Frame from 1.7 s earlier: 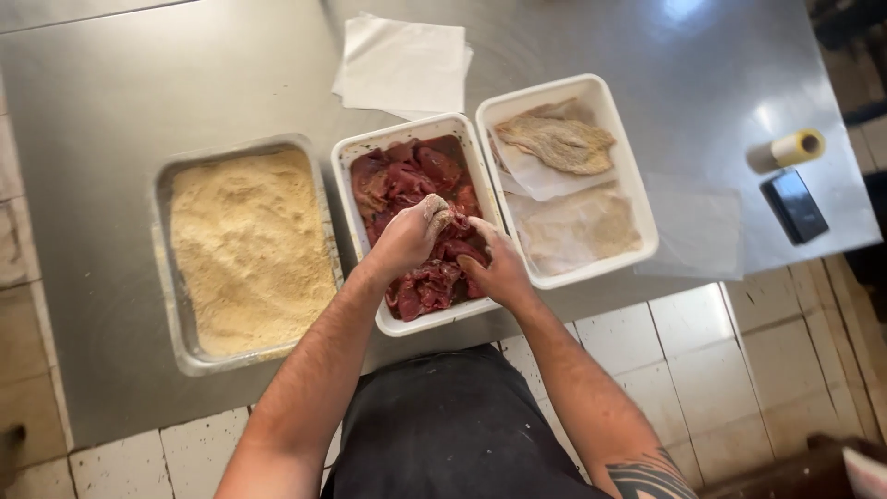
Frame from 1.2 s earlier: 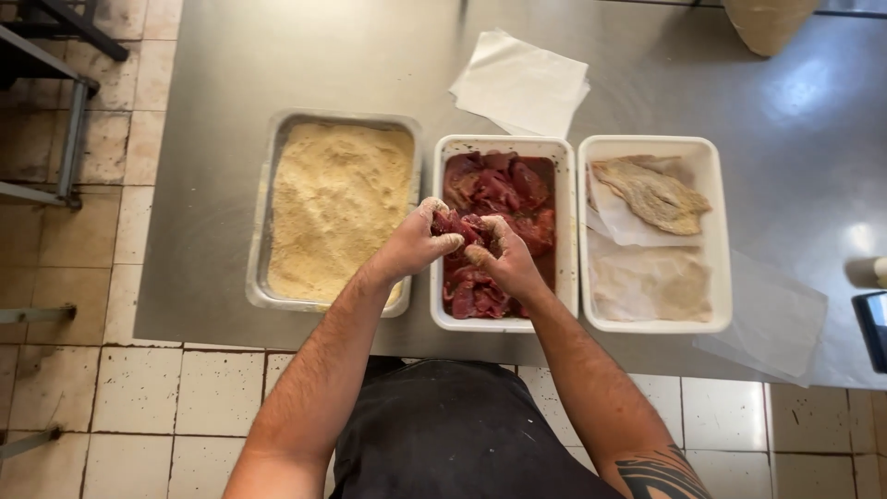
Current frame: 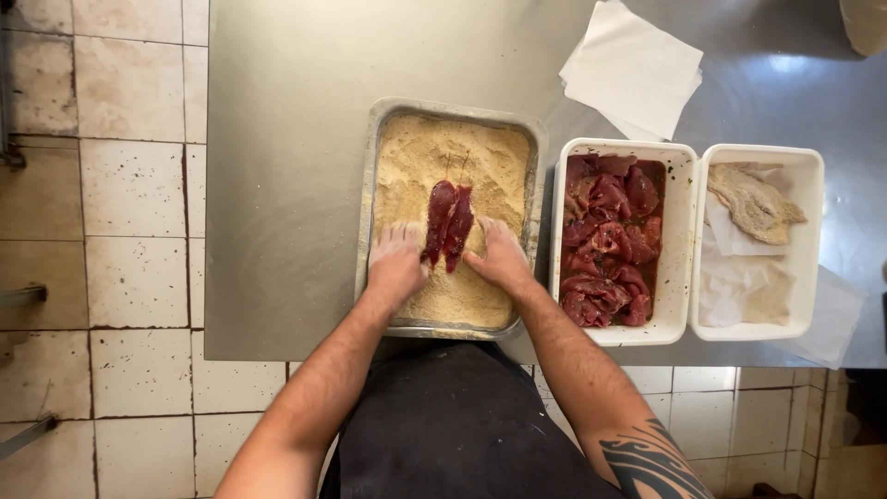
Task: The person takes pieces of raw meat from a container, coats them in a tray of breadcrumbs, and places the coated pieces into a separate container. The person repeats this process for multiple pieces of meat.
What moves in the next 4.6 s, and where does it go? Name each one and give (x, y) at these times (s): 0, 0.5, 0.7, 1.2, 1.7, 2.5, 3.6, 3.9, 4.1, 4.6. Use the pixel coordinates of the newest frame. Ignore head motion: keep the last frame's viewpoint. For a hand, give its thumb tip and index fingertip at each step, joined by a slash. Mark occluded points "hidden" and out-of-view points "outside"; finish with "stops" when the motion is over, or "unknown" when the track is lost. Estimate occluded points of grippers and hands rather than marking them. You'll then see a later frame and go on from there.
small meat slice: (448, 223) (448, 223) (448, 223) hidden hidden (476, 214) hidden hidden hidden hidden
left hand: (423, 268)/(415, 230) (480, 292)/(460, 278) (451, 251)/(453, 238) (400, 243)/(392, 227) (455, 183)/(434, 196) (477, 261)/(480, 214) (413, 242)/(403, 222) (413, 265)/(405, 243) (419, 260)/(411, 238) (464, 255)/(462, 237)
right hand: (463, 260)/(477, 221) (471, 280)/(479, 251) (483, 253)/(489, 228) (410, 233)/(430, 184) (414, 246)/(414, 219) (470, 317)/(478, 282) (422, 235)/(439, 192) (402, 220)/(419, 159) (414, 232)/(437, 176) (485, 251)/(501, 216)

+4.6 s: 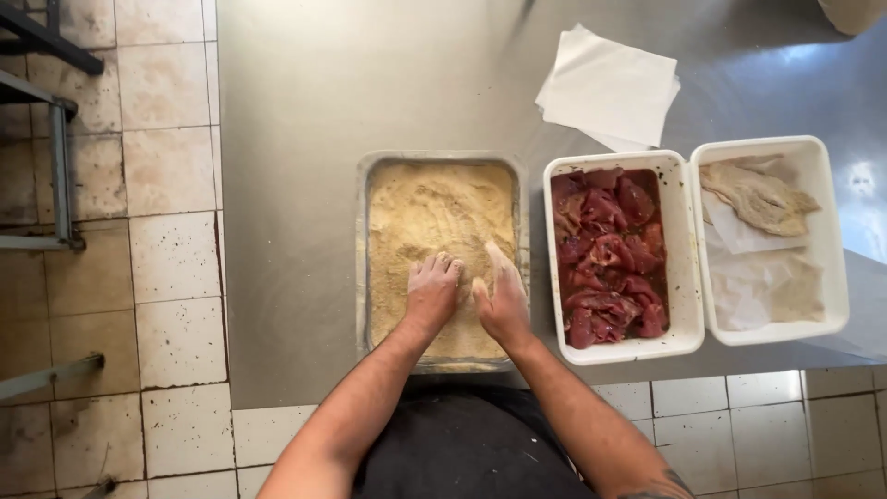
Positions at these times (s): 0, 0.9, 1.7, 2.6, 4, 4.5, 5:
small meat slice: hidden (451, 245) (440, 253) (452, 273) (546, 272) (864, 267) (772, 223)
left hand: (461, 287)/(457, 269) (455, 256)/(447, 248) (487, 332)/(466, 303) (482, 264)/(448, 228) (567, 273)/(549, 274) (878, 265)/(883, 251) (787, 201)/(774, 209)
right hand: (476, 281)/(487, 246) (609, 383)/(616, 358) (589, 405)/(589, 387) (619, 411)/(621, 393) outside/(680, 497) outside outside

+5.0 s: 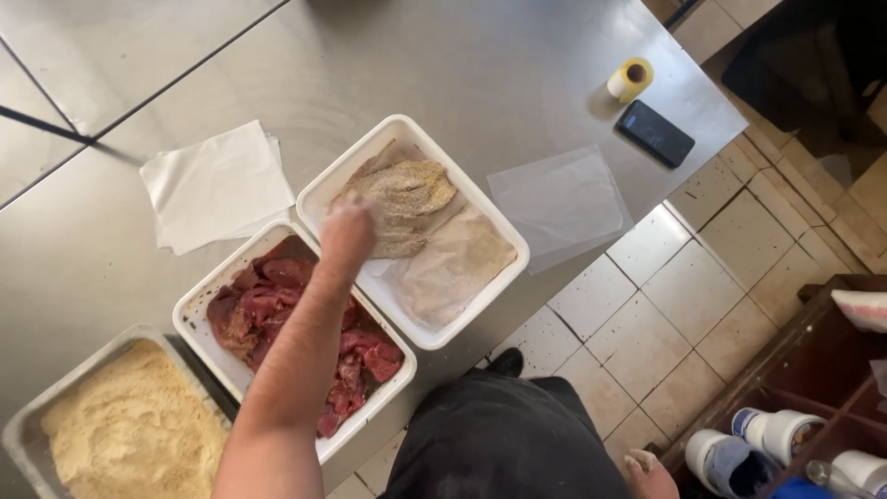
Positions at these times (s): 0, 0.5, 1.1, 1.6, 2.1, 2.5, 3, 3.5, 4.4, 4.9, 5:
translucent plastic sheet: (559, 205) (559, 205) (558, 204) (571, 169) (435, 188) (378, 200) (379, 202) (388, 210) stops
left hand: (369, 209)/(373, 218) (436, 279)/(429, 274) (476, 377)/(473, 371) (519, 270)/(499, 253) (386, 210)/(357, 192) (323, 214)/(316, 217) (340, 233)/(331, 211) (379, 308)/(349, 293) (253, 493)/(243, 488) (222, 443)/(172, 402) (232, 418)/(206, 374)
right hand: (625, 452)/(630, 454) (616, 368)/(616, 364) (624, 232)/(624, 233) (564, 215)/(568, 209) (411, 255)/(397, 244) (405, 188)/(409, 163) (413, 192)/(384, 161) (424, 213)/(406, 189) (328, 335)/(328, 323) (264, 389)/(260, 377) (254, 406)/(250, 392)

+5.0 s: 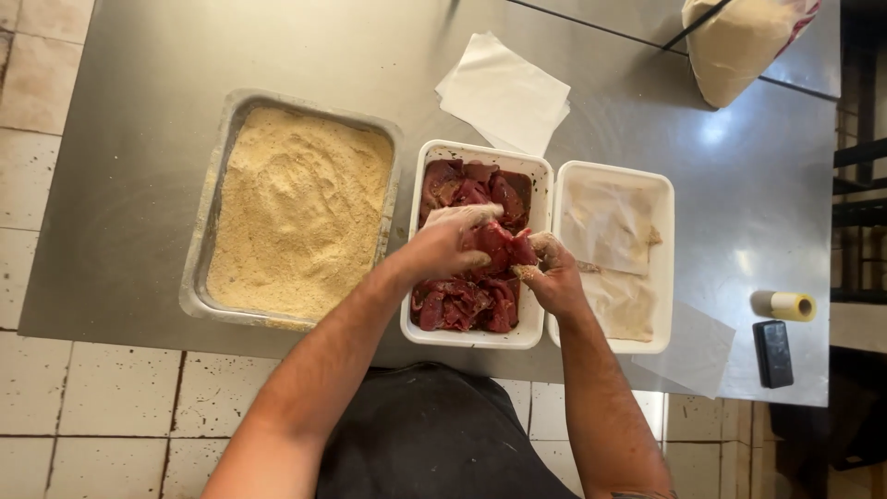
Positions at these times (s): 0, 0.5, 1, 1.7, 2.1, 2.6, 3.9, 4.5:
large meat slice: (499, 247) (477, 231) (377, 196) (343, 232) (343, 232) (343, 232) (343, 232) hidden
left hand: (484, 261)/(492, 215) (478, 241)/(473, 229) (248, 145)/(248, 130) (241, 286)/(242, 260) (280, 323)/(264, 314) (323, 316)/(324, 299) (302, 170)/(295, 160) (248, 232)/(258, 209)
right hand: (506, 268)/(517, 258) (509, 260)/(516, 211) (318, 174)/(324, 156) (301, 195)/(334, 176) (303, 230)/(340, 222) (342, 277)/(343, 272) (342, 165)/(352, 173) (252, 200)/(280, 174)

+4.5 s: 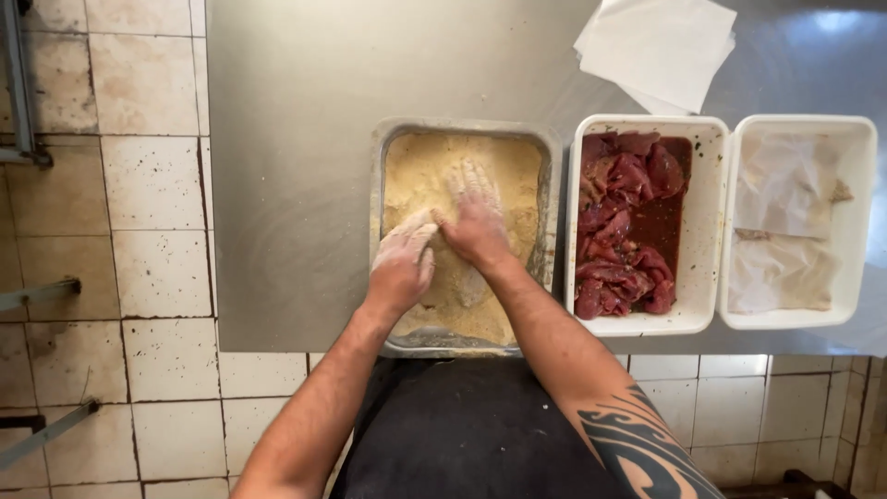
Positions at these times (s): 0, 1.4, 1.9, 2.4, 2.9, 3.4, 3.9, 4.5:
left hand: (428, 252)/(433, 226) (476, 230)/(453, 239) (472, 303)/(451, 293) (455, 321)/(435, 313) (437, 297)/(425, 312) (434, 308)/(425, 315) (407, 289)/(406, 303) (396, 271)/(406, 294)
right hand: (426, 217)/(442, 182) (457, 168)/(455, 194) (459, 240)/(463, 261) (461, 287)/(472, 282) (469, 300)/(487, 281) (436, 235)/(464, 215) (404, 220)/(410, 228) (401, 316)/(417, 315)

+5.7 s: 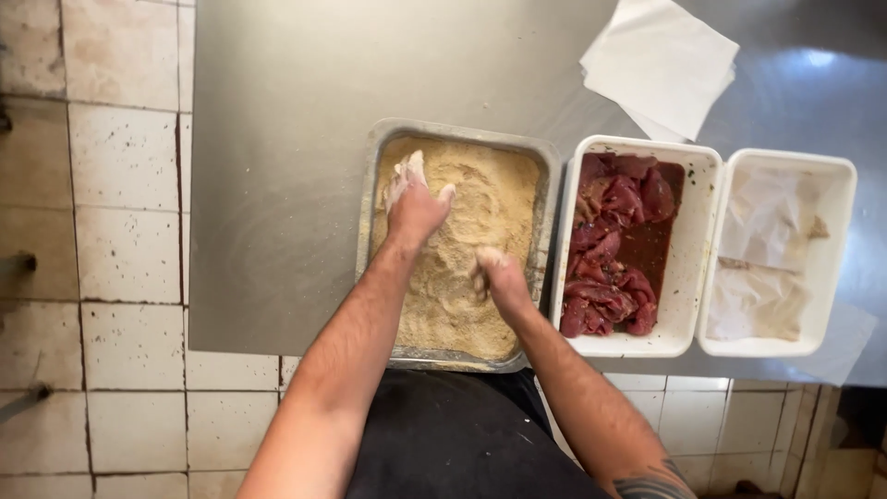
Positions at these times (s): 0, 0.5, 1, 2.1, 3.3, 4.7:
large meat slice: hidden hidden hidden (458, 250) (429, 251) (429, 251)
left hand: (453, 189)/(418, 155) (481, 226)/(489, 194) (455, 249)/(456, 214) (448, 224)/(433, 192) (396, 321)/(401, 319) (438, 327)/(446, 311)
right hand: (480, 255)/(470, 276) (496, 228)/(481, 241) (465, 238)/(452, 261) (473, 229)/(491, 196) (431, 348)/(432, 329) (439, 278)/(441, 260)

